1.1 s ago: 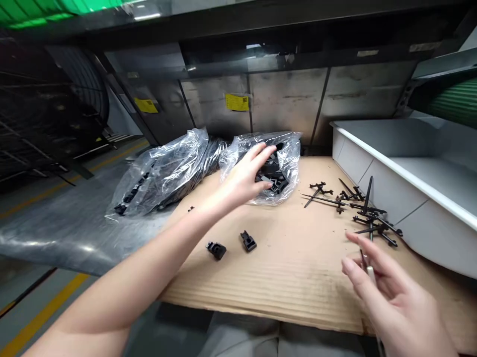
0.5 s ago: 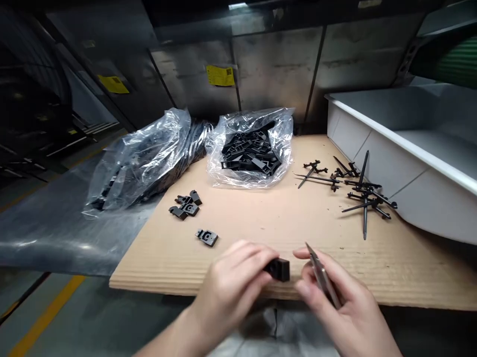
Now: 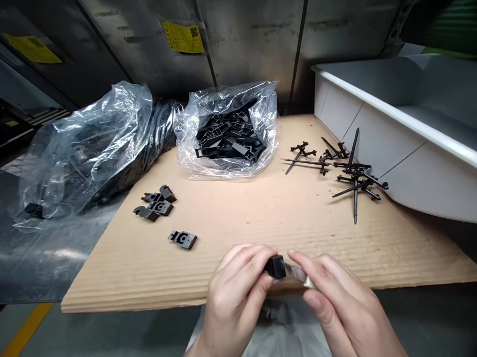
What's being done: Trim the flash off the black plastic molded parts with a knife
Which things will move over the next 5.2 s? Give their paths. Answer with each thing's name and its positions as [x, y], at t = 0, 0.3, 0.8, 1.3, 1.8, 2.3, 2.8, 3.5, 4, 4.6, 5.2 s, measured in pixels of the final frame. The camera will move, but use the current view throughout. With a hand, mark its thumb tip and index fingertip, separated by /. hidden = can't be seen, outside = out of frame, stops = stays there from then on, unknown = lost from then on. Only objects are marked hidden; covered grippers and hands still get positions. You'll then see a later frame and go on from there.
craft knife: [303, 278] [291, 276] [295, 265] [291, 265] [290, 268] [298, 265] [309, 265] [290, 270] [290, 272] [289, 275] [308, 286]
black plastic molded clip: [275, 266] [270, 264] [270, 269] [270, 265] [272, 268] [276, 268] [269, 268] [269, 271] [271, 274] [272, 276] [275, 281]
left hand: [269, 273]/[280, 258] [263, 270]/[274, 252] [264, 275]/[276, 260] [267, 273]/[279, 256] [268, 272]/[282, 256] [272, 275]/[287, 262] [269, 286]/[275, 268] [271, 274]/[284, 266] [272, 277]/[285, 271] [271, 275]/[288, 274] [272, 280]/[290, 279]
right hand: [304, 291]/[290, 259] [302, 287]/[286, 272] [310, 273]/[298, 264] [298, 271]/[286, 274] [290, 274]/[287, 293] [278, 273]/[285, 276] [311, 276]/[299, 274] [299, 284]/[286, 270] [298, 287]/[283, 282] [298, 289]/[286, 292] [305, 296]/[298, 305]

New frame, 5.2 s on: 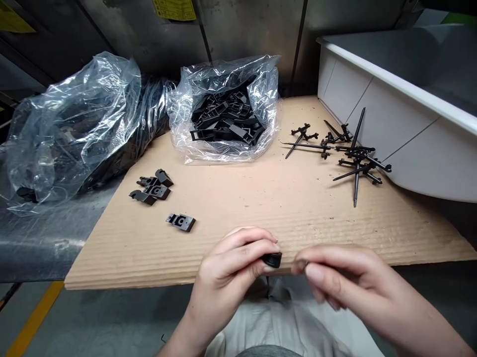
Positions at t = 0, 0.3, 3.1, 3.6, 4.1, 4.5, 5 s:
craft knife: [304, 264] [319, 268] hidden hidden hidden hidden [292, 256]
black plastic molded clip: [181, 222] [181, 222] [181, 222] [181, 222] [256, 252] [283, 281] [273, 247]
large clear bag of black parts: [82, 131] [82, 131] [64, 139] [77, 143] stops
left hand: [269, 259]/[287, 257] [271, 255]/[282, 243] [122, 156]/[119, 148] [136, 203]/[149, 184] [259, 261]/[256, 250] [296, 297]/[302, 298] [270, 251]/[280, 239]
right hand: [301, 272]/[294, 281] [291, 268]/[289, 257] unknown

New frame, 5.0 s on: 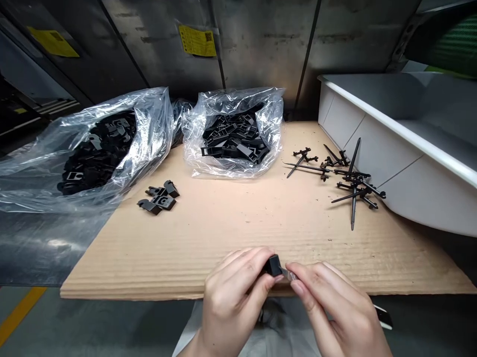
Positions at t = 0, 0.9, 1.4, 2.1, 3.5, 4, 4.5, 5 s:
craft knife: [291, 277] [292, 291] [317, 257] [312, 272] [288, 283] [296, 284] [321, 283] [297, 289]
black plastic molded clip: [273, 266] [273, 279] [275, 287] [277, 282] [273, 281] [274, 278] [274, 285] [271, 266]
left hand: [269, 270]/[280, 257] [271, 282]/[281, 267] [274, 292]/[282, 275] [272, 284]/[283, 272] [274, 289]/[285, 270] [276, 286]/[286, 271] [284, 302]/[284, 277] [268, 278]/[269, 251]
right hand: [300, 289]/[284, 272] [302, 304]/[287, 290] [320, 274]/[310, 264] [319, 284]/[306, 274] [297, 291]/[285, 303] [300, 286]/[294, 307] [300, 277]/[294, 284] [306, 301]/[293, 288]

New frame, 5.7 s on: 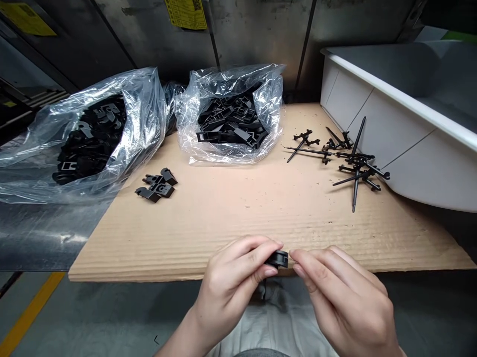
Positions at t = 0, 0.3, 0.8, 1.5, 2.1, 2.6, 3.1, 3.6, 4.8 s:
craft knife: [294, 260] [294, 263] [291, 274] [304, 271] [297, 267] [307, 254] [311, 258] [299, 267] [329, 281]
black plastic molded clip: [278, 259] [279, 264] [281, 272] [279, 265] [279, 263] [279, 268] [282, 267] [277, 264] [278, 271]
left hand: [270, 267]/[285, 249] [267, 267]/[288, 254] [267, 270]/[291, 263] [276, 273]/[291, 257] [276, 273]/[291, 259] [279, 276]/[294, 262] [277, 275]/[292, 262] [278, 270]/[287, 259] [275, 273]/[288, 267]
right hand: [300, 271]/[288, 256] [301, 271]/[290, 274] [301, 280]/[303, 309] [314, 287]/[295, 267] [307, 279]/[290, 268] [310, 266]/[298, 250] [319, 272]/[305, 260] [308, 274]/[291, 264] [296, 263]/[291, 284]

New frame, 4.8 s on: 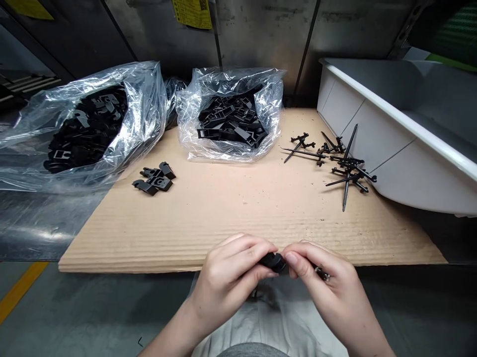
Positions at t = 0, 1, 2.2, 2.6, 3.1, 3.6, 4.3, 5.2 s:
craft knife: [319, 271] hidden [291, 263] [292, 258] [292, 262] [297, 257] [297, 251] [289, 247]
black plastic molded clip: [273, 262] [264, 250] [265, 246] [264, 248] [267, 247] [265, 250] stops
left hand: [270, 265]/[282, 259] [269, 258]/[273, 248] [261, 251]/[277, 239] [259, 254]/[274, 240] [260, 254]/[274, 239] [260, 250]/[272, 246] [252, 256]/[265, 252] [257, 253]/[272, 251]

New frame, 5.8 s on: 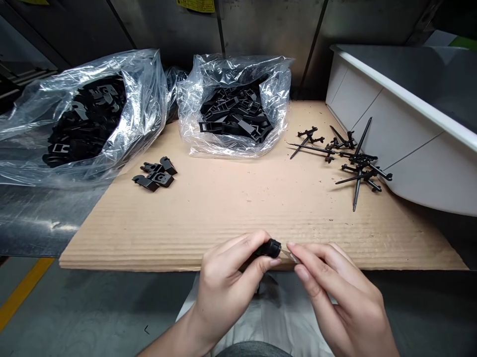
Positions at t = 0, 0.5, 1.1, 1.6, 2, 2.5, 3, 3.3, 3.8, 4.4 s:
craft knife: [293, 257] [291, 256] [296, 259] [292, 257] [298, 258] [293, 249] [290, 263] [288, 251] [306, 258] [294, 270]
black plastic molded clip: [268, 249] [268, 250] [271, 254] [271, 252] [272, 256] [272, 258] [275, 258] [278, 261] [270, 256] [277, 262]
left hand: [272, 254]/[277, 246] [264, 254]/[274, 247] [274, 260]/[280, 257] [273, 260]/[281, 253] [276, 261]/[281, 264] [278, 265]/[284, 269] [268, 260]/[285, 259] [269, 261]/[288, 262] [271, 261]/[275, 250] [267, 259]/[284, 253]
right hand: [301, 273]/[284, 248] [299, 269]/[284, 251] [305, 271]/[288, 257] [301, 265]/[285, 250] [307, 270]/[290, 253] [303, 264]/[286, 247] [301, 276]/[284, 255] [302, 267]/[288, 248] [312, 274]/[298, 259] [301, 283]/[287, 268]

